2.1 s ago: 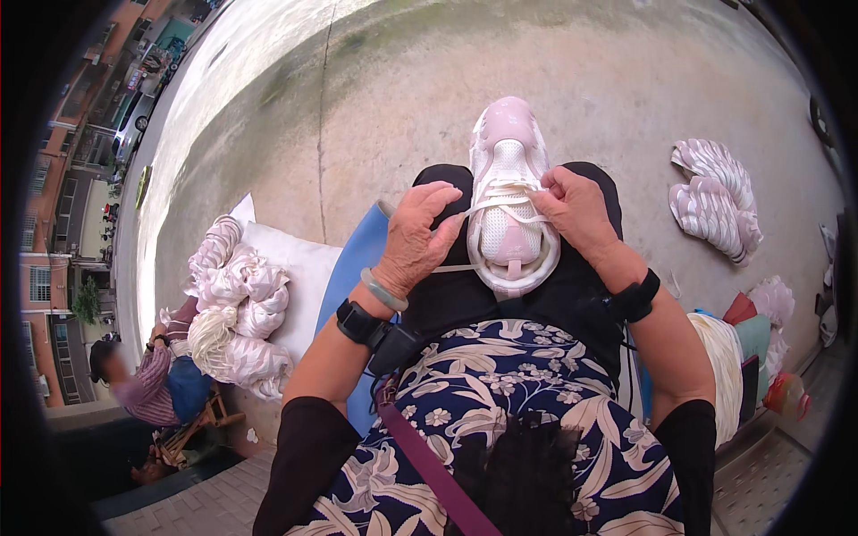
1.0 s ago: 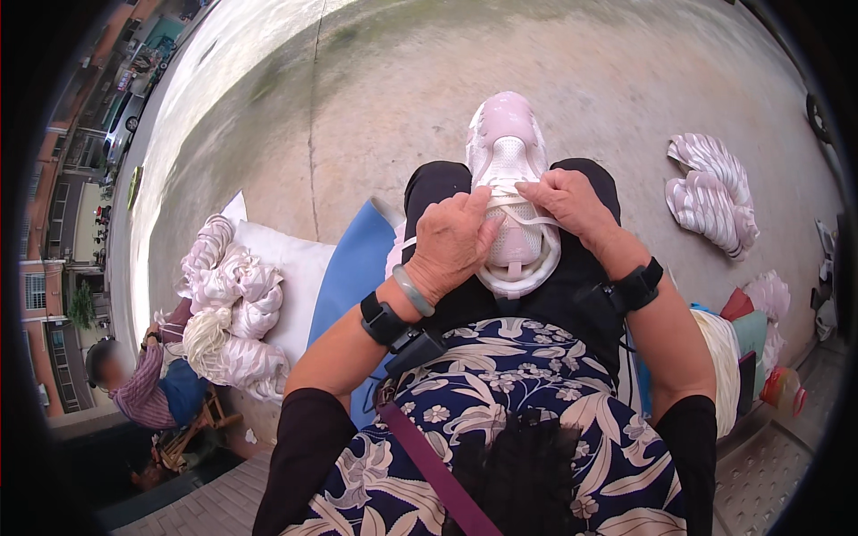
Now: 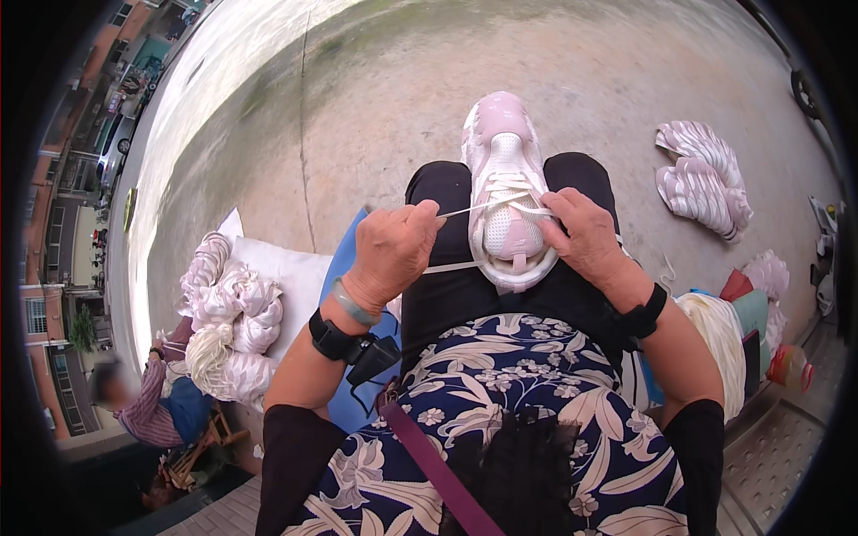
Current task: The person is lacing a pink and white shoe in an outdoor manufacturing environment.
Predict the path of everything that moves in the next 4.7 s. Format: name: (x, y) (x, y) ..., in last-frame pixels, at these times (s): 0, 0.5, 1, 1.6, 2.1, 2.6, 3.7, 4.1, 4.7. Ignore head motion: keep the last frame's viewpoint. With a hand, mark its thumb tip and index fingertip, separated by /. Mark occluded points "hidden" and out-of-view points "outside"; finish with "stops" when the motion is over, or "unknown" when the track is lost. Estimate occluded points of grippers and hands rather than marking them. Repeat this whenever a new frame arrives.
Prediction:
white flat shoelace: (499, 200) (508, 192) (506, 195) (512, 197) (519, 195) (511, 193) stops
left hand: (436, 219)/(431, 218) (406, 203)/(405, 205) (392, 228)/(393, 231) (516, 314)/(497, 311) (449, 289)/(442, 287) (341, 242)/(336, 243) (416, 244)/(410, 267) (465, 180)/(467, 199) (455, 198)/(460, 204)
right hand: (542, 223)/(545, 200) (565, 215)/(565, 207) (583, 201)/(583, 206) (526, 198)/(524, 187) (530, 145)/(522, 138) (691, 216)/(690, 202) (596, 234)/(595, 255) (541, 179)/(540, 180) (550, 192)/(549, 195)

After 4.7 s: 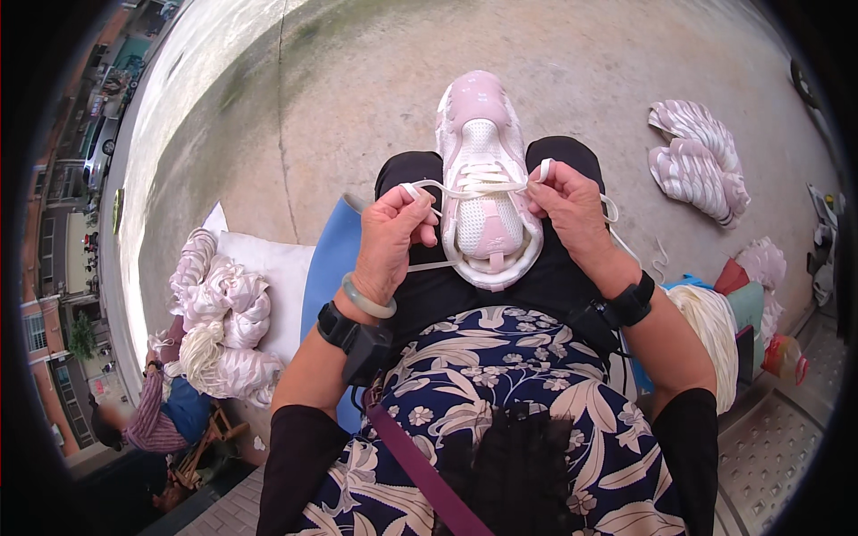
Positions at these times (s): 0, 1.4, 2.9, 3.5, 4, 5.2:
pink and white shoe upper: (487, 181) (483, 180) (478, 185) (482, 181) (478, 182) (485, 148)
white flat shoelace: (485, 188) (486, 184) (511, 190) (494, 187) (487, 191) (552, 176)
left hand: (425, 195)/(431, 201) (459, 196)/(443, 192) (454, 215)/(459, 192) (439, 183)/(434, 166) (440, 180)/(456, 183) (509, 196)/(502, 187)
right hand: (531, 184)/(530, 187) (523, 190)/(533, 191) (689, 253)/(692, 255) (596, 225)/(595, 215) (556, 219)/(556, 212) (525, 200)/(522, 187)

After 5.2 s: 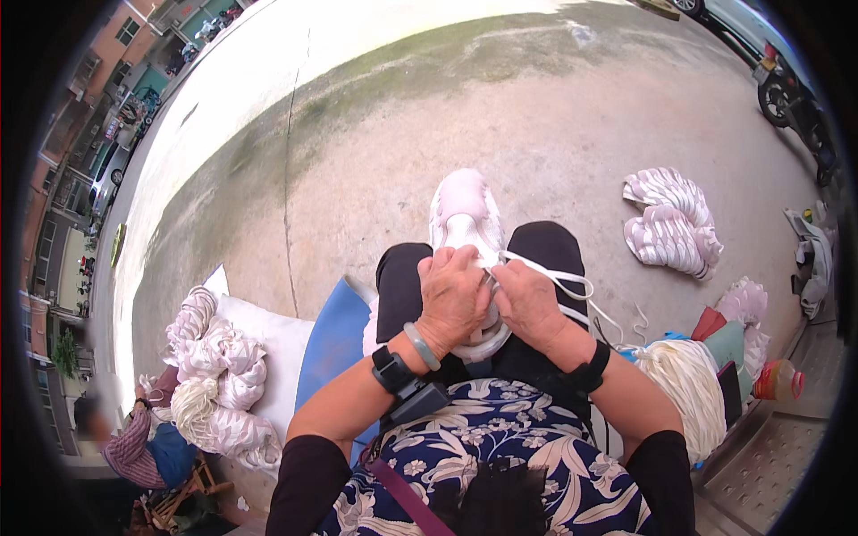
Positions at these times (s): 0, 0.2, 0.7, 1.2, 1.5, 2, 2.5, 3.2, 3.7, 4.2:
pink and white shoe upper: (468, 248) (471, 260) (475, 272) (466, 279) (461, 276) (459, 275) (462, 276) (462, 276) (466, 275) (473, 276)
white flat shoelace: (523, 268) (533, 285) (476, 280) (466, 292) (467, 291) (466, 289) (468, 288) (471, 288) (466, 290) (477, 293)
left hand: (488, 287)/(482, 280) (487, 295)/(482, 291) (374, 304)/(372, 307) (353, 319)/(348, 314) (432, 302)/(428, 295) (451, 307)/(437, 305) (462, 314)/(451, 314) (461, 311)/(454, 310) (427, 315)/(424, 317) (415, 324)/(416, 330)
right hand: (501, 290)/(498, 279) (495, 299)/(495, 293) (503, 301)/(515, 273) (502, 300)/(508, 281) (500, 287)/(504, 290) (492, 279)/(500, 280) (496, 279)/(500, 278) (493, 271)/(495, 272) (489, 285)/(493, 278) (521, 307)/(526, 298)

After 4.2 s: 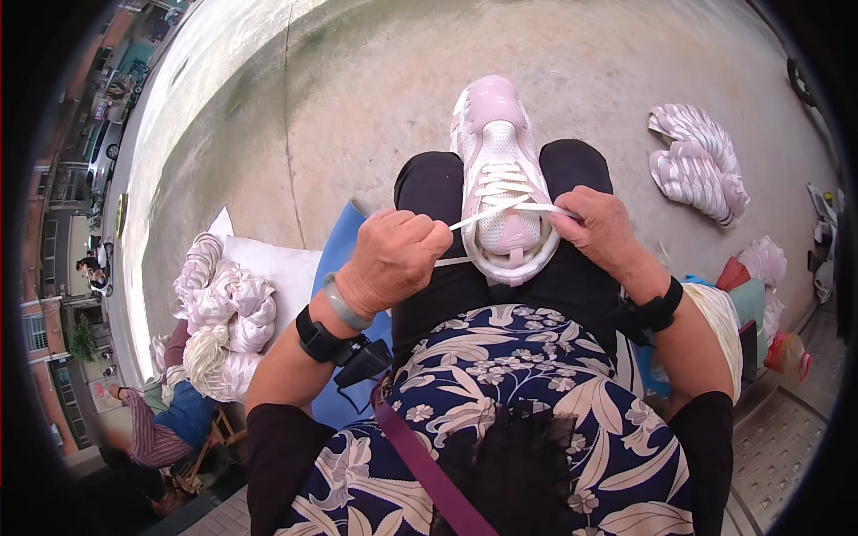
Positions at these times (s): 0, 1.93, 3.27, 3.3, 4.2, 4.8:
white flat shoelace: (504, 201) (518, 193) (515, 195) (514, 195) (477, 196) (494, 188)
left hand: (432, 238)/(433, 244) (486, 194)/(490, 187) (507, 260)/(529, 242) (506, 267)/(527, 247) (109, 217)/(109, 210) (247, 181)/(260, 177)
right hand: (553, 221)/(558, 211) (759, 111)/(735, 82) (749, 183)/(737, 168) (749, 185)/(738, 170) (750, 190)/(743, 180) (724, 192)/(720, 182)

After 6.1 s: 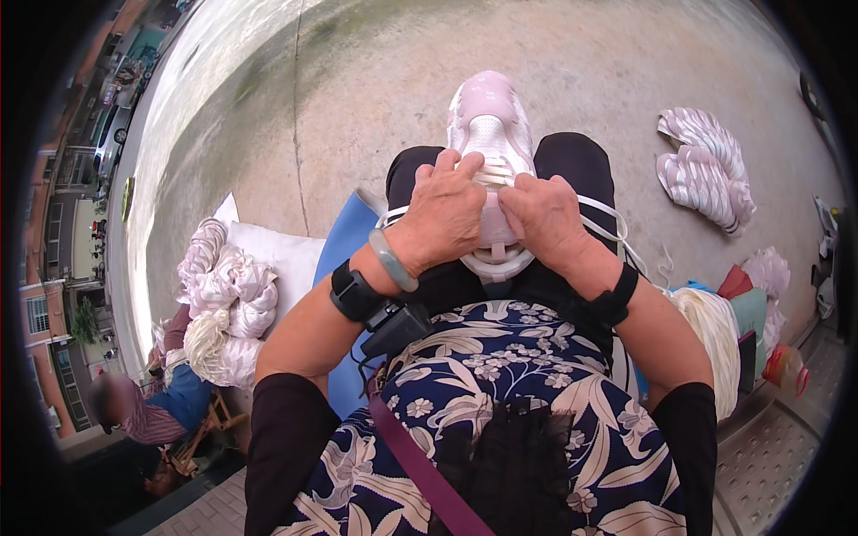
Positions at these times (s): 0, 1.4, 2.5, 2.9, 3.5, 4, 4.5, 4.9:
pink and white shoe upper: (492, 174) (494, 177) (472, 160) (504, 175) (503, 177) (487, 176) (492, 172) (492, 171)
white flat shoelace: (496, 176) (498, 178) (467, 199) (535, 197) (541, 199) (502, 200) (510, 193) (519, 199)
tied bundle of pink shoe uppers: (389, 256) (389, 256) (389, 256) (382, 241) (374, 235) (379, 222) stops
left hand: (471, 209)/(473, 207) (486, 210)/(489, 198) (501, 217)/(499, 203) (422, 272)/(438, 260) (373, 258)/(382, 256) (403, 215)/(407, 199) (449, 202)/(467, 185) (458, 196)/(466, 186)
right hand: (512, 208)/(515, 209) (505, 204)/(510, 205) (571, 193)/(560, 183) (589, 201)/(580, 193) (597, 208)/(591, 198) (593, 209)/(590, 201) (649, 237)/(647, 233) (685, 232)/(685, 227)

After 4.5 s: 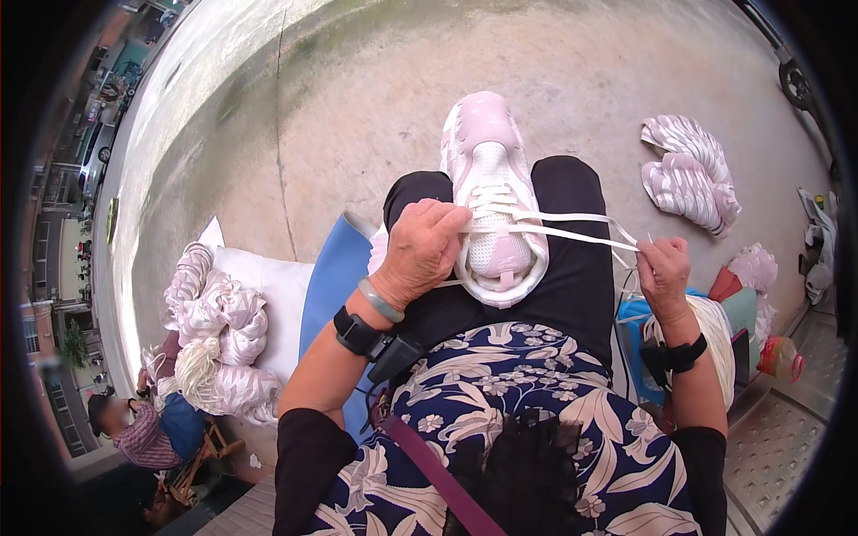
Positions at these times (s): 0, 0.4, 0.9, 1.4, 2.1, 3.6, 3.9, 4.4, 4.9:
white flat shoelace: (509, 218) (516, 222) (553, 226) (526, 216) (520, 216) (534, 193) (529, 188) (525, 188) (505, 210)
left hand: (450, 231)/(468, 213) (458, 225)/(467, 214) (526, 239)/(522, 235) (571, 259)/(565, 258) (541, 279)/(556, 272) (516, 204)/(511, 208) (509, 194)/(505, 199) (508, 192)/(506, 198) (471, 237)/(471, 229)
right hand: (643, 252)/(642, 248) (675, 241)/(674, 236) (727, 235)/(721, 223) (708, 230)/(704, 229) (585, 186)/(584, 189) (537, 212)/(530, 208) (522, 218)/(519, 217) (506, 222)/(505, 220) (514, 228)/(510, 221)

